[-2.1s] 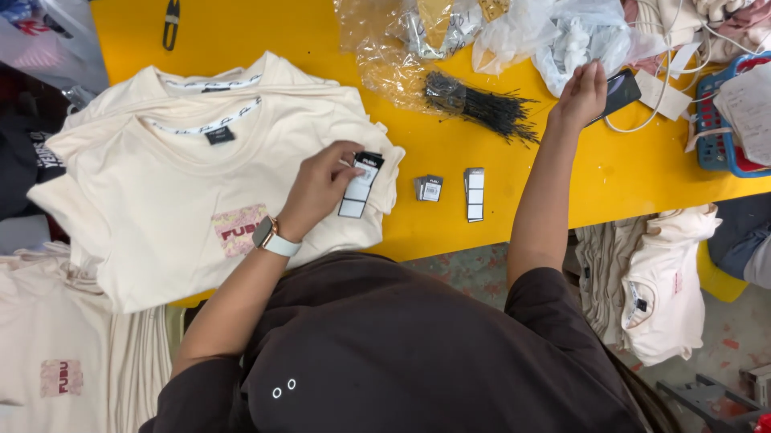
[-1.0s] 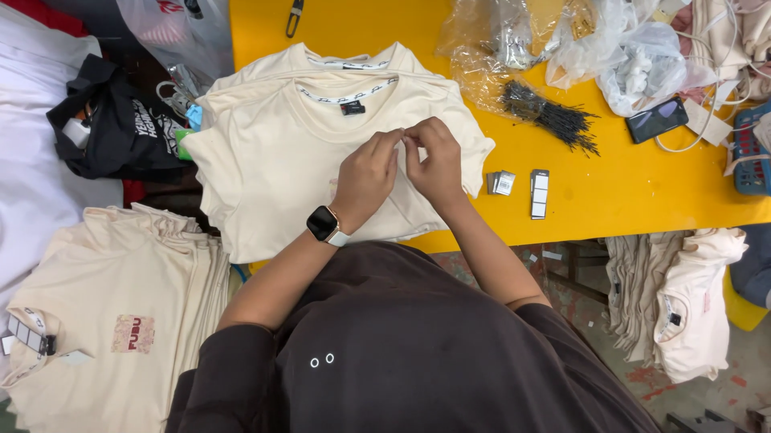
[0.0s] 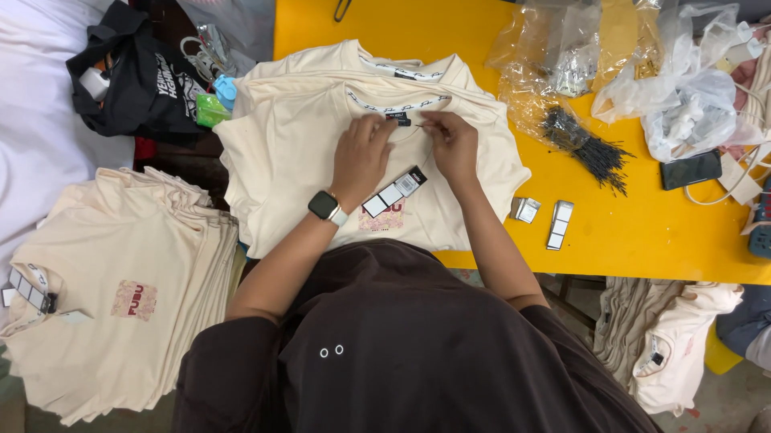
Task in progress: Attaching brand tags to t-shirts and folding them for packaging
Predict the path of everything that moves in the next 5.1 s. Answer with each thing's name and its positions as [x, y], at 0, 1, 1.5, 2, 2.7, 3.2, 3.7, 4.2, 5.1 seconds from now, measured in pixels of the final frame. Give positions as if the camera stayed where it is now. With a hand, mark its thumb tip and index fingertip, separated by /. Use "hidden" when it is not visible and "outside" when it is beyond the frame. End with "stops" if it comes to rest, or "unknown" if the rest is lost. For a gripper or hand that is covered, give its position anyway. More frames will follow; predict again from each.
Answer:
black and white hang tag set: [394, 191] [394, 191] [407, 176] [385, 175] [383, 169] [383, 164] [385, 164] [416, 146] [459, 120]
black thread snips: [342, 10] [342, 10] [342, 10] [342, 10] [342, 10] [342, 10] [342, 10] outside [363, 98]
thin black tag string: [422, 135] hidden hidden [388, 129] [388, 128] [388, 126] hidden hidden hidden
left hand: [387, 145]/[396, 125] [416, 192]/[426, 194] [410, 188]/[420, 182] [387, 133]/[385, 131] [384, 132]/[383, 131] [386, 132]/[384, 132] [388, 137]/[390, 138] outside [372, 109]/[361, 90]
right hand: [424, 126]/[422, 114] [412, 122]/[414, 115] [385, 118]/[384, 116] [388, 113]/[378, 112] [393, 123]/[387, 114] [395, 121]/[390, 114] [391, 131]/[383, 134] [356, 180]/[360, 156] [389, 113]/[388, 100]

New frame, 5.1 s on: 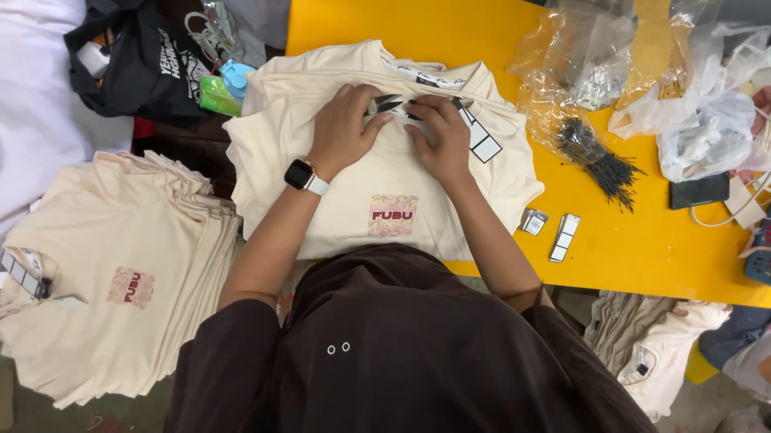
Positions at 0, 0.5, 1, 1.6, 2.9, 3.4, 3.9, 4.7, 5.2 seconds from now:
black and white hang tag set: [477, 135] [477, 135] [459, 123] [447, 171] [447, 171] [447, 171] [447, 171] [447, 171] [438, 197]
black thread snips: [381, 103] [394, 105] [382, 93] [391, 94] [410, 117] [399, 105] [402, 106] [334, 8] hidden
thin black tag string: hidden hidden [434, 132] [409, 152] [409, 152] [409, 152] [409, 152] [409, 152] [401, 164]
left hand: [390, 117]/[380, 96] [393, 113]/[384, 101] [387, 101]/[376, 88] [396, 102]/[388, 92] [410, 121]/[401, 115] [397, 112]/[399, 99] [399, 111]/[402, 103] [333, 2]/outside [262, 226]/[263, 226]
right hand: [407, 122]/[407, 109] [429, 111]/[418, 104] [486, 92]/[476, 99] [447, 128]/[439, 128] [415, 123]/[419, 117] [409, 121]/[414, 115] [412, 123]/[416, 116] [484, 252]/[486, 255] [509, 245]/[510, 243]

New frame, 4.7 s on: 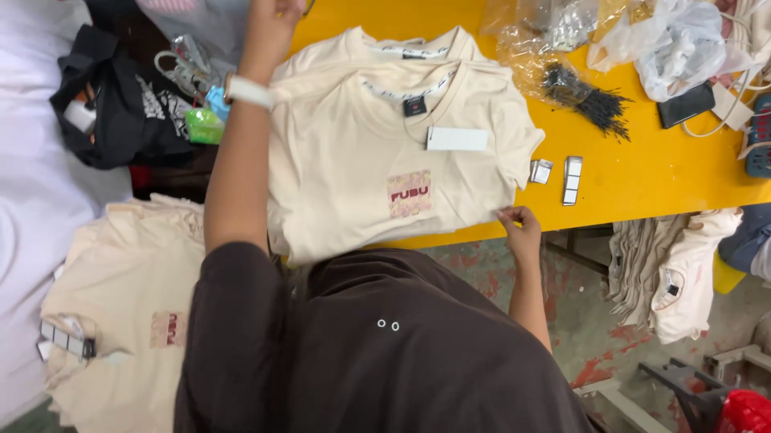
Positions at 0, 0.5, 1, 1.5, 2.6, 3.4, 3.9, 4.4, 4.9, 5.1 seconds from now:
cream FUBU t-shirt: [398, 162] [387, 171] [458, 223] [303, 370] [329, 344] [219, 401] [82, 374] [154, 321] stops
black and white hang tag set: [457, 140] [451, 163] hidden hidden hidden hidden hidden hidden hidden hidden
left hand: [302, 2]/outside [286, 234]/[286, 234] [273, 271]/[263, 281] outside outside outside outside [193, 324]/[190, 314] [459, 265]/[464, 254] [508, 249]/[508, 241]
right hand: [500, 212]/[503, 214] [522, 198]/[523, 197] [712, 167]/[692, 132] [458, 202]/[441, 161] [322, 231]/[322, 230] [174, 244]/[152, 236] [171, 238]/[152, 260] [324, 309]/[316, 292] [549, 181]/[557, 173] [542, 170]/[552, 154]

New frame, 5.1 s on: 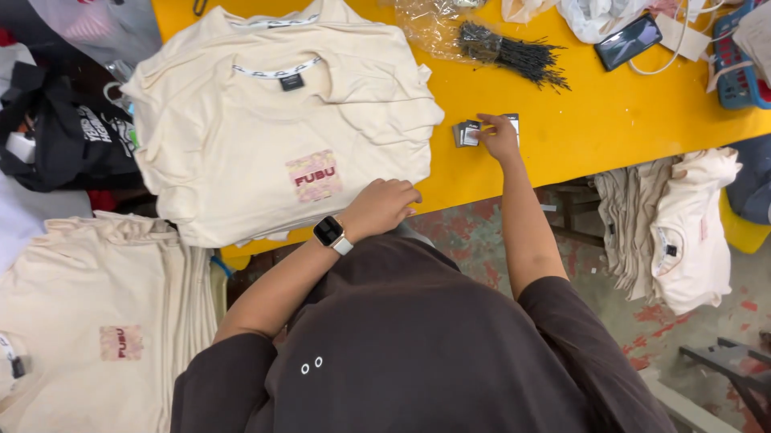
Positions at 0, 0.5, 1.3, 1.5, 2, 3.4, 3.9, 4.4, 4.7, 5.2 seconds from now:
small barcode tag: [470, 133] [478, 129] [539, 98] [529, 73] [513, 74] [407, 94] [300, 104] [206, 113] [184, 69] [184, 69]
long black and white hang tag: [512, 127] [512, 127] [513, 142] [496, 124] [479, 130] [391, 131] [341, 139] [299, 145] [292, 148] [292, 148]
thin black tag string: hidden hidden hidden [553, 50] [564, 31] [399, 96] [336, 113] [338, 109] [321, 103] [316, 104]
left hand: [414, 212]/[416, 204] [474, 126]/[472, 118] [518, 110]/[514, 106] [502, 92]/[505, 77] [484, 106]/[489, 90] [384, 108]/[384, 97] [335, 130]/[340, 120] [308, 141]/[312, 123] [290, 107]/[282, 85] [296, 87]/[295, 91]
right hand: [470, 134]/[477, 115] [482, 127]/[482, 114] [534, 104]/[534, 96] [553, 47]/[555, 41] [566, 20]/[568, 23] [396, 99]/[400, 90] [346, 118]/[336, 107] [329, 66]/[337, 60] [321, 83]/[309, 76] [304, 85]/[290, 68]

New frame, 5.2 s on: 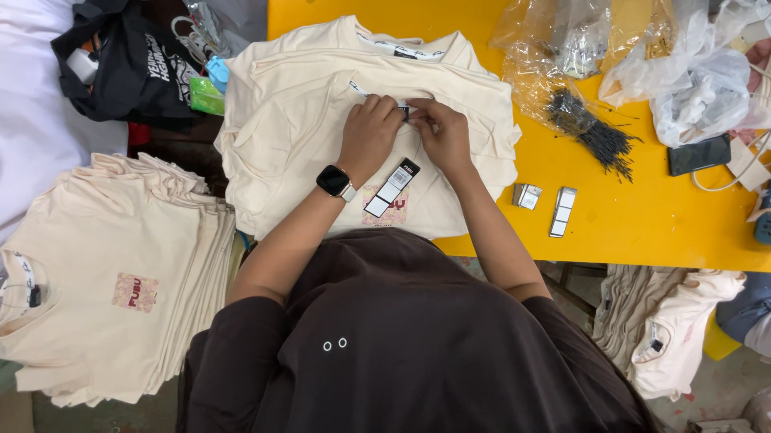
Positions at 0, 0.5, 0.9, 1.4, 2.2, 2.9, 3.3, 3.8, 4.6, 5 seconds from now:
cream FUBU t-shirt: [371, 162] [371, 162] [371, 162] [371, 162] [371, 162] [371, 162] [371, 162] [367, 163] [382, 184] [355, 175]
small barcode tag: [402, 174] [402, 174] [402, 174] [390, 161] [370, 140] [375, 143] [369, 162] [377, 163] [404, 313] hidden
long black and white hang tag: [390, 189] [390, 189] [390, 189] [395, 185] [384, 163] [387, 165] [385, 170] [393, 164] [395, 187] hidden
thin black tag string: [418, 142] [425, 184] [431, 170] [412, 151] [377, 116] [385, 120] [387, 115] [390, 110] hidden hidden
left hand: [403, 119]/[400, 121] [408, 118]/[402, 122] [424, 181]/[430, 187] [412, 160]/[415, 163] [371, 119]/[383, 125] [381, 125]/[391, 128] [380, 135]/[386, 143] [227, 156]/[226, 161] [261, 235]/[256, 238] unknown
right hand: [412, 120]/[408, 101] [415, 127]/[413, 107] [415, 124]/[415, 107] [377, 104]/[377, 104] [385, 110]/[378, 106] [387, 116]/[383, 109] [376, 129]/[371, 129] [490, 215]/[496, 215] [513, 187]/[523, 188] [611, 141]/[628, 137]

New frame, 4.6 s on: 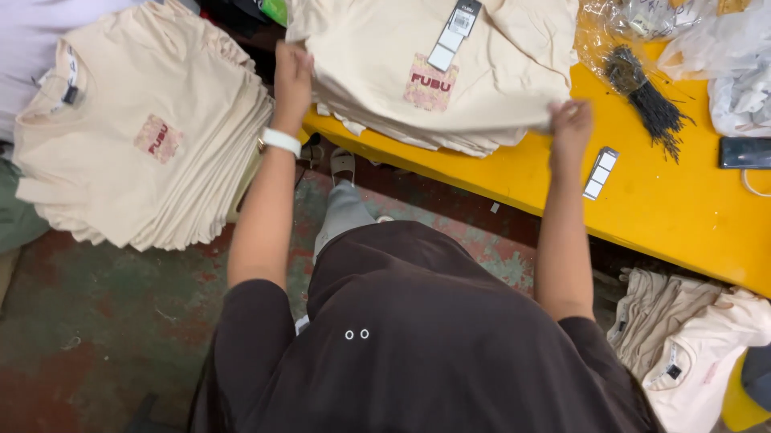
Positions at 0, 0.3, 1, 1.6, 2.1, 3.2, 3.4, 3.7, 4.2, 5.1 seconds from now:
cream FUBU t-shirt: [434, 54] [416, 16] [300, 213] [249, 231] [47, 132] [140, 119] stops
long black and white hang tag: [451, 40] hidden hidden hidden [183, 201] [38, 89] stops
right hand: [561, 105]/[571, 106] outside [397, 144]/[381, 135] [336, 113]/[335, 107] outside [297, 172]/[298, 163] [331, 189]/[336, 183] [349, 190]/[352, 181] [341, 186]/[345, 178] [361, 192]/[362, 184]

